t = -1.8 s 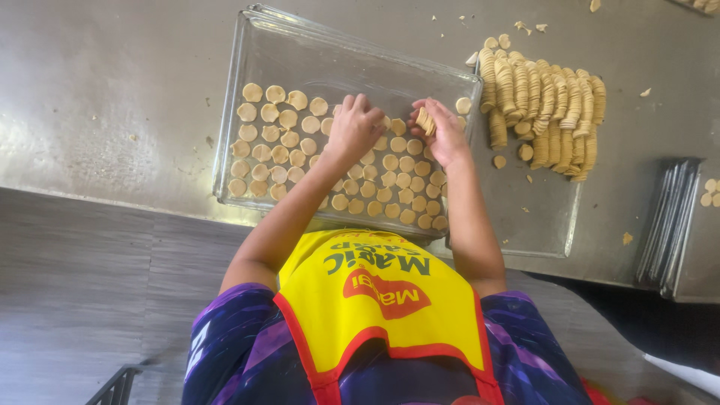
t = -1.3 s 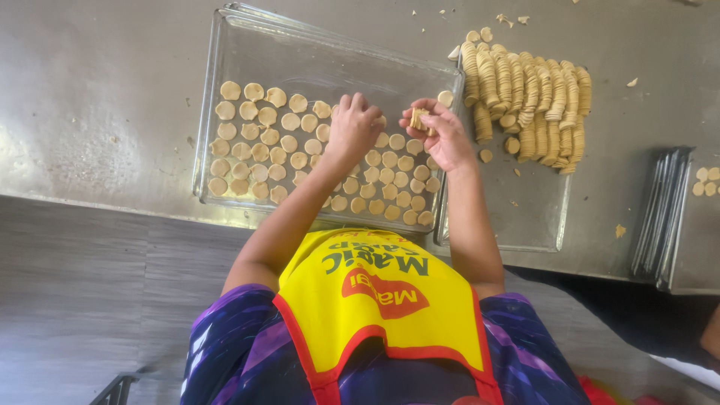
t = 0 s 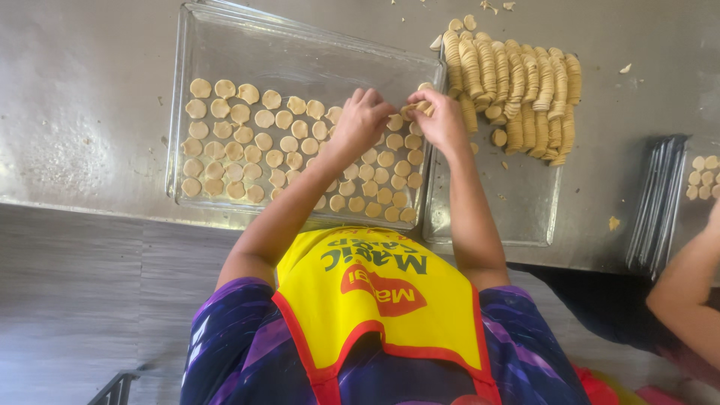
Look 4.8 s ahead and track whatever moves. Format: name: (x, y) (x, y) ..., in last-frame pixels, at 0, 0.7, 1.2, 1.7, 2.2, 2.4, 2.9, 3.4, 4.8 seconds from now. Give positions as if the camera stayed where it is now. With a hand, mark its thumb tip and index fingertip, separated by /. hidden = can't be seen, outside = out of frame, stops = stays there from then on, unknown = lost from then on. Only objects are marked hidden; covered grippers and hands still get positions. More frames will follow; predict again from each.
small stack of dough rounds: (423, 108) (431, 104) (442, 94) (444, 90) (329, 82) (318, 84) (340, 85) (353, 95) (385, 107)
single dough round: (426, 89) (426, 89) (412, 91) (277, 88) (247, 83) (245, 86) hidden hidden (278, 75)
left hand: (387, 119)/(392, 113) (397, 115)/(406, 101) (399, 93)/(397, 86) (277, 82)/(272, 71) (284, 80)/(285, 70) (288, 86)/(291, 74) (315, 96)/(318, 91) (332, 101)/(344, 87) (371, 102)/(370, 105)
right hand: (408, 112)/(407, 102) (418, 109)/(420, 102) (428, 94)/(432, 90) (428, 95)/(429, 84) (321, 91)/(320, 74) (314, 89)/(310, 75) (334, 91)/(333, 81) (351, 101)/(351, 83) (377, 109)/(381, 97)

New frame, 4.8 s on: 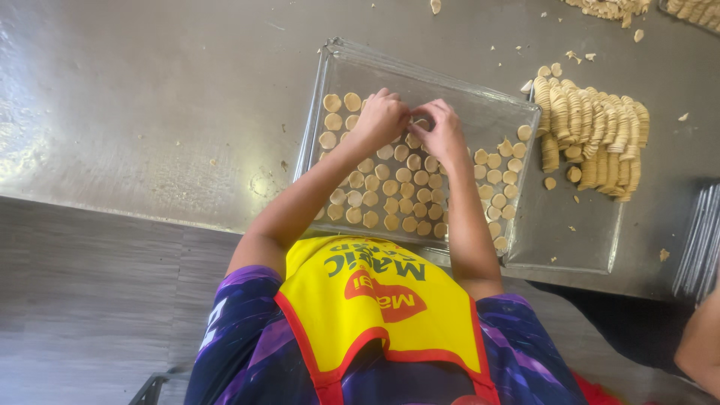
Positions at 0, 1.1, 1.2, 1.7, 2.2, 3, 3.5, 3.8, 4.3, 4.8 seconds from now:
stack of dough rounds: (550, 153) (550, 153) (550, 153) (550, 153) (550, 153) (550, 153) (550, 153) (573, 144) (586, 130) (507, 126)
left hand: (405, 118)/(404, 120) (396, 122)/(398, 95) (397, 121)/(399, 94) (390, 119)/(400, 111) (410, 131)/(411, 122) (405, 136)/(408, 108) (418, 147)/(420, 127) (420, 145)/(421, 128) (452, 138)/(455, 124) (470, 121)/(466, 116)
right hand: (412, 125)/(416, 113) (409, 113)/(412, 108) (408, 113)/(411, 107) (437, 127)/(433, 118) (425, 136)/(428, 122) (539, 162)/(543, 133) (542, 151)/(541, 119) (540, 163)/(545, 127) (552, 151)/(554, 113) (476, 124)/(470, 111)

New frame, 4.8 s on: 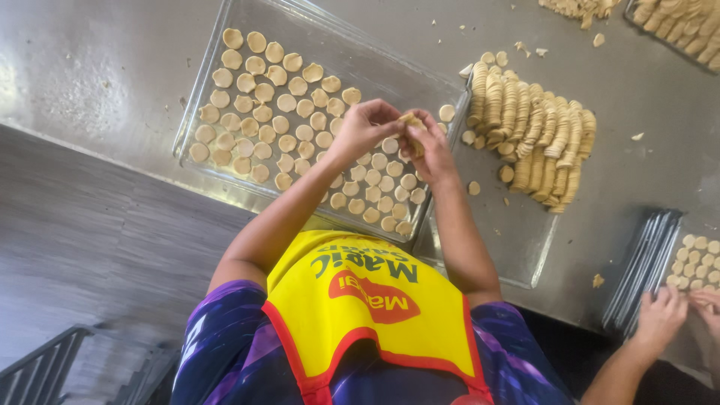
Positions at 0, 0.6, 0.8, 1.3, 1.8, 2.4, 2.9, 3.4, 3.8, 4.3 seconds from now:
stack of dough rounds: (413, 130) (409, 110) (407, 109) (426, 115) (441, 110) (371, 115) (319, 99) (324, 84) (315, 59) (347, 77)
left hand: (400, 123)/(399, 118) (371, 97)/(368, 95) (382, 123)/(378, 120) (388, 119)/(396, 115) (393, 127)/(406, 128) (358, 112)/(365, 91) (320, 91)/(323, 82) (311, 78)/(310, 77) (315, 83)/(313, 74) (329, 91)/(331, 86)
right hand: (410, 127)/(407, 113) (403, 114)/(403, 108) (402, 115)/(404, 105) (416, 119)/(418, 113) (432, 109)/(433, 103) (383, 108)/(380, 97) (337, 92)/(337, 83) (338, 86)/(341, 76) (327, 64)/(327, 55) (354, 86)/(354, 75)

